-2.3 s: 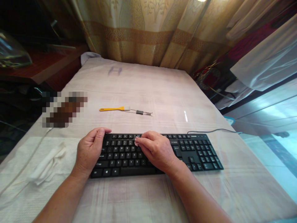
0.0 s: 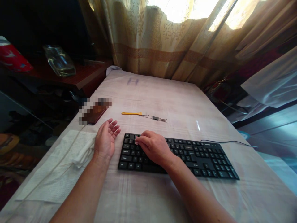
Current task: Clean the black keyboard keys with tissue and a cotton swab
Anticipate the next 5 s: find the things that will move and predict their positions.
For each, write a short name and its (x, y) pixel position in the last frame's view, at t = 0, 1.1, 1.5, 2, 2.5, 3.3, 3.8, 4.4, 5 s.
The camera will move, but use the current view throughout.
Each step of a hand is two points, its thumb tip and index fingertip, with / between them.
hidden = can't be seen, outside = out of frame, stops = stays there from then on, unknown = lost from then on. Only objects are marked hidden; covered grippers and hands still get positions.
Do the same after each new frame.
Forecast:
small pale pink wiping cloth: (136, 141) (126, 144) (131, 147) (145, 149) (146, 148) (161, 148) (166, 149) (168, 149) (185, 150)
right hand: (138, 142)/(136, 143) (129, 145)/(126, 146) (133, 148)/(130, 150) (148, 149)/(144, 151) (148, 148)/(145, 150) (163, 147)/(160, 149) (170, 149)/(165, 151) (172, 150)/(167, 150) (188, 150)/(183, 150)

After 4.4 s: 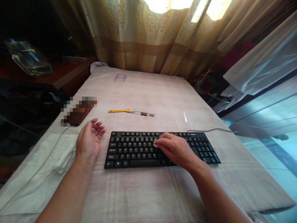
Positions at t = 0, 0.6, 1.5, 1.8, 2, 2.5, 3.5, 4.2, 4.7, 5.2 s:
small pale pink wiping cloth: (155, 144) (171, 143) (184, 142) (193, 134) (185, 141) (195, 141) (215, 147) (207, 146) (197, 147) (185, 147)
left hand: (92, 122)/(96, 121) (93, 122)/(96, 120) (93, 123)/(97, 121) (100, 121)/(103, 122) (104, 123)/(106, 123) (104, 125)/(106, 124) (105, 147)/(105, 140) (105, 149)/(105, 141) stops
right hand: (159, 144)/(155, 144) (174, 142)/(170, 143) (188, 143)/(183, 143) (196, 137)/(194, 135) (186, 142)/(182, 143) (197, 143)/(193, 143) (218, 147)/(212, 144) (210, 150)/(203, 147) (200, 150)/(192, 147) (191, 148)/(185, 149)

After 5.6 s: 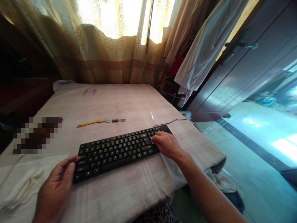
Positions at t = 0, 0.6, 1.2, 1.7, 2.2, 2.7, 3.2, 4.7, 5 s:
small pale pink wiping cloth: (152, 140) (162, 143) (152, 138) (153, 146) (145, 141) (137, 145) (125, 149) (84, 164) (98, 160)
left hand: (73, 164)/(75, 159) (73, 165)/(75, 159) (74, 165)/(77, 158) (74, 164)/(76, 158) (69, 166)/(72, 159) (66, 166)/(70, 160) stops
right hand: (156, 141)/(153, 144) (165, 143)/(161, 146) (156, 140)/(152, 141) (156, 145)/(152, 149) (148, 143)/(144, 144) (140, 145)/(136, 147) (127, 150)/(123, 152) (86, 164)/(85, 166) (101, 159)/(99, 163)

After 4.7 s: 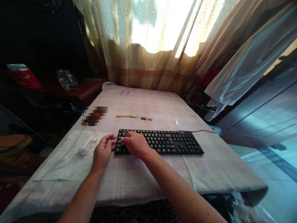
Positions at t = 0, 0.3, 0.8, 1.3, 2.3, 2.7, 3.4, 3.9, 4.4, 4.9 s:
small pale pink wiping cloth: (122, 142) (131, 142) (145, 141) (117, 145) (148, 146) (162, 145) (179, 144) (177, 145) (176, 145) (128, 147)
right hand: (124, 142)/(122, 144) (134, 142)/(131, 145) (146, 141)/(143, 143) (119, 146)/(116, 147) (150, 145)/(147, 149) (164, 145)/(161, 148) (182, 144)/(177, 145) (181, 145)/(176, 147) (179, 145)/(175, 147) (130, 147)/(127, 149)

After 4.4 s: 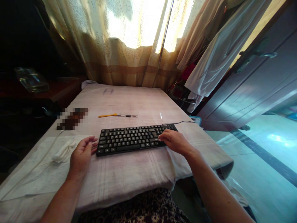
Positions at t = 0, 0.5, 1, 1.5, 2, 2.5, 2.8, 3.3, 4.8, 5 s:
small pale pink wiping cloth: (159, 138) (111, 147) (104, 152) (121, 151) (146, 144) (167, 140) (175, 140) (169, 127) (111, 125) (111, 125)
crumpled white tissue: (64, 151) hidden hidden hidden hidden hidden hidden hidden (55, 155) (52, 142)
left hand: (92, 142)/(94, 138) (90, 142)/(93, 138) (91, 142)/(93, 138) (92, 141)/(94, 138) (93, 141)/(94, 138) (93, 141)/(94, 138) (93, 141)/(94, 138) (95, 141)/(95, 138) (61, 154)/(59, 158) (53, 147)/(51, 151)
right hand: (162, 138)/(159, 140) (113, 147)/(110, 149) (104, 153)/(103, 156) (121, 150)/(120, 155) (148, 144)/(144, 146) (170, 140)/(166, 141) (177, 140)/(173, 139) (169, 129)/(167, 128) (138, 134)/(135, 134) (139, 135)/(135, 134)

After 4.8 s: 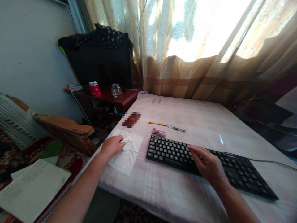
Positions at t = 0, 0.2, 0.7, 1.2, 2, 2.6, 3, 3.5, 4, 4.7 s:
crumpled white tissue: (123, 142) (124, 132) (124, 132) (122, 138) stops
thin cotton swab: hidden hidden hidden hidden hidden (164, 154) (165, 157) (169, 155) (171, 156) (172, 155)
small torn scrap of white tissue: hidden hidden hidden hidden hidden (163, 148) (163, 154) (165, 153) (167, 155) (170, 154)
left hand: (125, 143)/(123, 145) (123, 136)/(120, 138) (122, 135)/(121, 137) (119, 146)/(120, 147) (146, 148)/(146, 143) (165, 149)/(161, 151) (166, 151)/(161, 153) (167, 151)/(162, 148) (170, 154)/(166, 156) (172, 152)/(166, 162)
right hand: (192, 151)/(187, 149) (192, 152)/(187, 150) (192, 153)/(186, 151) (193, 154)/(187, 152) (166, 161)/(160, 160) (164, 158)/(162, 166) (166, 162)/(163, 164) (171, 157)/(170, 161) (176, 155)/(173, 158) (175, 156)/(172, 156)

